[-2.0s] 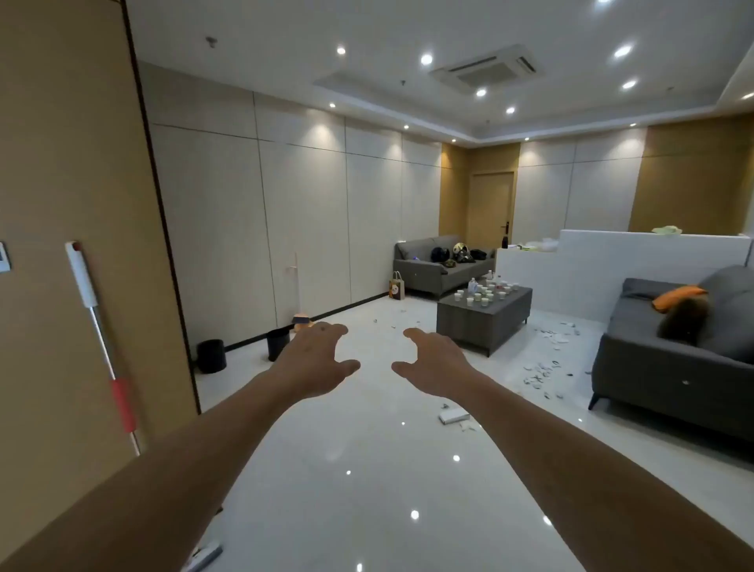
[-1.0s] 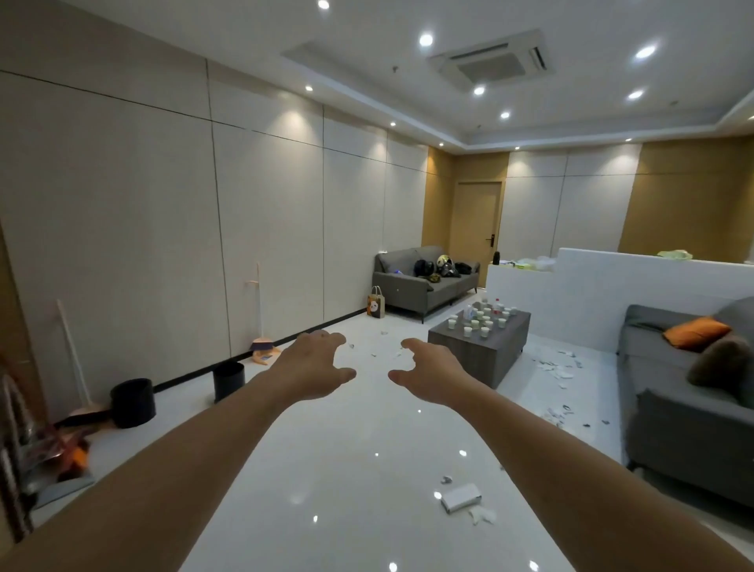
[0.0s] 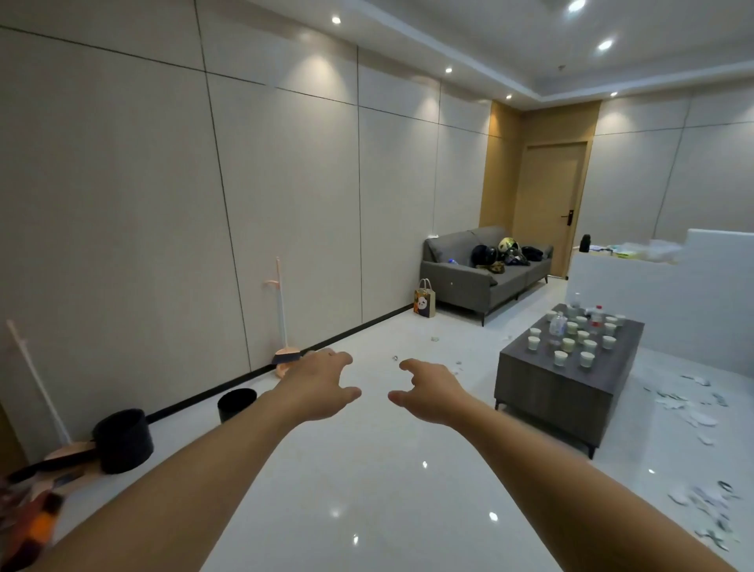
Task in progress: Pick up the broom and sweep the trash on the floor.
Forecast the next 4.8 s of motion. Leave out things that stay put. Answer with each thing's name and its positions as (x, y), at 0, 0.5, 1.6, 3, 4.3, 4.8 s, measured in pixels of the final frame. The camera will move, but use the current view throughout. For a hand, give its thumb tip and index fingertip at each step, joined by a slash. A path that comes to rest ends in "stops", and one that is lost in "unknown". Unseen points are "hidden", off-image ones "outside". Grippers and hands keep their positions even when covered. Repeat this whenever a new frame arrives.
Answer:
peach broom: (282, 313) (282, 313) (282, 313) (279, 318) (306, 329) (325, 325)
peach dustpan with blue label: (286, 366) (286, 366) (286, 366) (291, 354) (292, 352) (296, 349)
left hand: (361, 385)/(350, 353) (324, 301)/(318, 291) (292, 276)/(286, 274) (278, 280)/(278, 279) (283, 287)/(283, 287) (301, 284)/(304, 284)
right hand: (387, 392)/(401, 362) (342, 304)/(353, 293) (304, 280)/(306, 280) (286, 281)/(285, 283) (294, 293)/(296, 296) (313, 288)/(316, 293)

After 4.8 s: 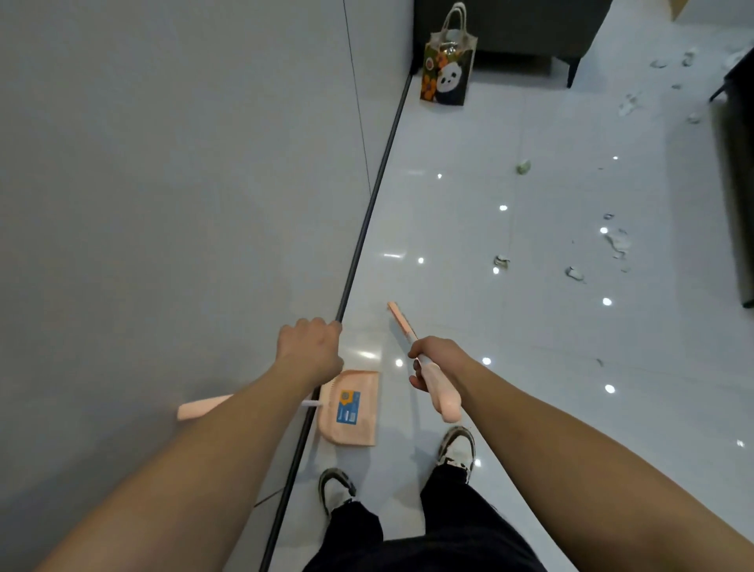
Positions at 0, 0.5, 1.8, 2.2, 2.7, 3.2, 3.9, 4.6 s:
peach broom: (419, 354) (554, 329) (592, 190) (724, 283) outside (718, 121) (646, 15) outside
small gray crumpled paper: (501, 262) (501, 262) (512, 271) (590, 342) outside stops
small white crumpled paper: (574, 274) (574, 274) (574, 274) (574, 274) (574, 274) (623, 303) (697, 347) (697, 347)
green paper ball: (523, 167) (523, 167) (523, 167) (523, 167) (523, 167) (523, 167) (523, 167) outside
left hand: (334, 355)/(330, 334) (490, 303)/(477, 277) (539, 187)/(535, 181) (655, 250)/(651, 243) (692, 219)/(690, 214) (633, 123)/(631, 121) (609, 43)/(601, 45) (702, 83)/(693, 87)
right hand: (412, 358)/(413, 353) (530, 327)/(520, 324) (573, 235)/(568, 239) (680, 322)/(680, 323) (710, 257)/(710, 261) (669, 164)/(668, 168) (619, 60)/(618, 60) (718, 113)/(719, 113)

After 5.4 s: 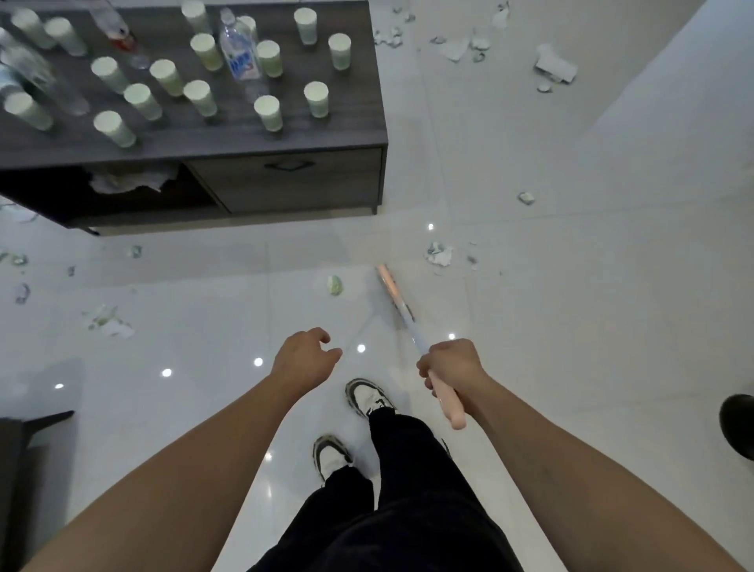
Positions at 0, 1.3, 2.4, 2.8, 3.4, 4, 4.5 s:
peach broom: (418, 340) (121, 302) outside outside outside outside outside
stained white tissue scraps: (110, 321) (110, 321) (182, 287) (210, 273) (233, 265) stops
purple-marked paper scrap: (21, 292) (21, 292) (21, 292) (21, 292) outside outside (59, 248)
left hand: (338, 345)/(325, 335) (97, 323)/(93, 319) outside outside outside outside outside
right hand: (425, 374)/(433, 363) (129, 311)/(140, 311) outside outside outside outside outside

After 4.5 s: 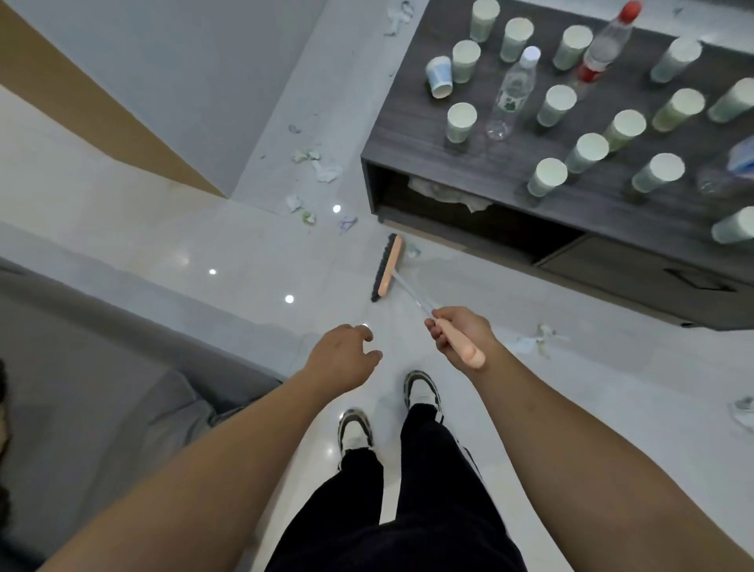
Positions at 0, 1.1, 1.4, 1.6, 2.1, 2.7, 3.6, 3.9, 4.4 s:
peach broom: (419, 302) (547, 405) (656, 438) outside (729, 422) (401, 281) (316, 127) (299, 79) (260, 73)
stained white tissue scraps: (540, 340) (540, 340) (556, 345) (623, 366) (715, 417) (715, 417) hidden hidden hidden
small bluish paper ball: (411, 250) (411, 250) (683, 367) (699, 377) (717, 389) (717, 389) hidden hidden hidden
purple-marked paper scrap: (348, 223) (348, 223) (348, 223) (348, 223) (348, 223) (348, 223) (325, 140) (313, 96) (257, 25)
bunch of white and green paper scraps: (310, 183) (310, 183) (310, 183) (310, 183) (310, 183) (310, 183) (310, 183) (259, 44) (350, 71)
left hand: (378, 347)/(369, 332) (518, 388)/(511, 365) (601, 379)/(598, 358) (669, 393)/(664, 373) (663, 368)/(653, 345) (341, 245)/(337, 234) (270, 159)/(263, 160) (264, 133)/(256, 137) (213, 108)/(210, 111)
right hand: (433, 319)/(431, 321) (558, 430)/(552, 431) (663, 459)/(658, 461) outside/(750, 479) (734, 432)/(719, 427) (407, 285)/(407, 280) (329, 128)/(333, 124) (317, 91)/(318, 85) (270, 74)/(275, 74)

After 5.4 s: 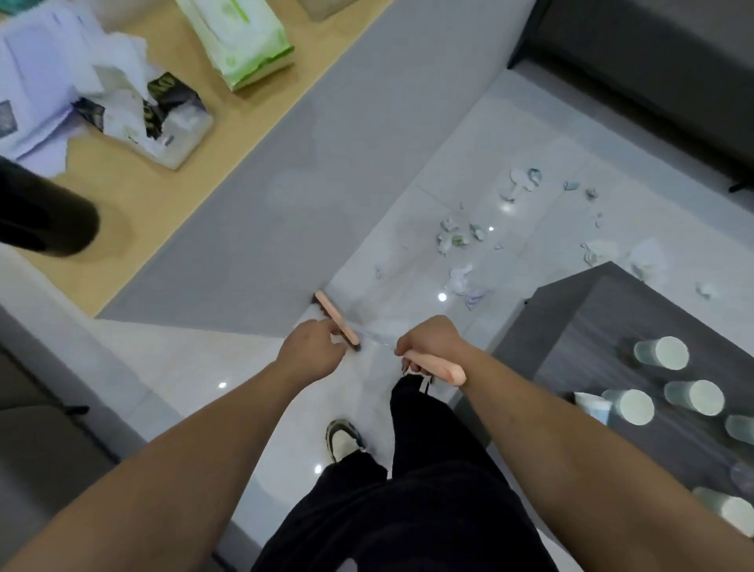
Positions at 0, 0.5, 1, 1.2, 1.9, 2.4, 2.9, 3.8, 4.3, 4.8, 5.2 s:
peach broom: (386, 346) (496, 257) (517, 277) (519, 238) (496, 176) (656, 163) (659, 95) (744, 50) outside outside outside
purple-marked paper scrap: (474, 300) (499, 268) (522, 239) (547, 185) hidden hidden hidden hidden hidden hidden hidden
bunch of white and green paper scraps: (457, 245) (457, 245) (457, 245) (475, 217) (536, 125) (680, 122) (593, 279) (593, 279) (593, 279) outside outside
pile of large white tissues: (630, 257) (630, 257) (630, 257) (630, 257) (630, 257) (630, 257) (630, 257) (630, 257) (630, 257) outside outside
left hand: (342, 340)/(337, 326) (454, 262)/(448, 250) (465, 237)/(465, 228) (441, 211)/(441, 203) (450, 147)/(445, 141) (581, 119)/(574, 115) (597, 82)/(588, 81) (674, 12)/(667, 18) outside outside outside
right hand: (400, 353)/(404, 351) (500, 271)/(506, 272) (519, 299)/(526, 302) (518, 262)/(521, 269) (504, 187)/(505, 199) (652, 175)/(653, 178) (664, 101)/(662, 108) (741, 56)/(739, 65) outside outside outside

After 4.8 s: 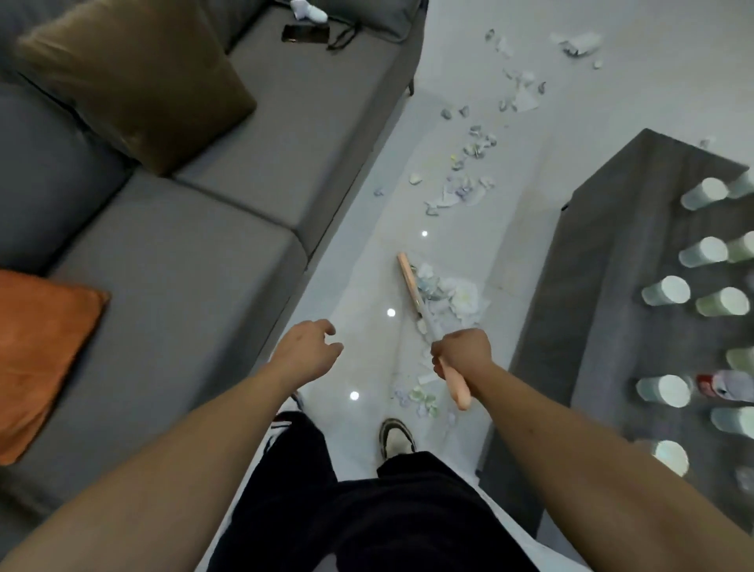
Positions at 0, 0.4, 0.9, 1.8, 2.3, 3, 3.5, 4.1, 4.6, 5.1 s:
peach broom: (431, 333) (438, 316) (408, 408) (452, 308) (426, 366) (402, 152) (443, 99) (518, 152) (548, 85) (481, 91)
bunch of white and green paper scraps: (426, 289) (436, 261) (436, 261) (436, 261) (436, 261) (433, 208) (446, 195) (446, 195) (446, 195) (459, 179)
pile of large white tissues: (457, 301) (487, 253) (487, 253) (487, 253) (487, 253) (487, 253) (487, 253) (501, 215) (528, 93) (514, 30)
left hand: (338, 340)/(330, 326) (353, 262)/(355, 254) (385, 274)/(391, 268) (429, 256)/(439, 255) (425, 268)/(438, 269) (363, 141)/(371, 146) (382, 121)/(388, 126) (454, 115)/(455, 120) (470, 111)/(470, 114) (423, 114)/(421, 113)
right hand: (436, 357)/(440, 350) (426, 346)/(433, 346) (386, 401)/(391, 401) (431, 299)/(435, 297) (412, 351)/(415, 349) (383, 153)/(387, 150) (428, 110)/(433, 105) (503, 148)/(505, 146) (542, 98)/(546, 93) (483, 103)/(484, 100)

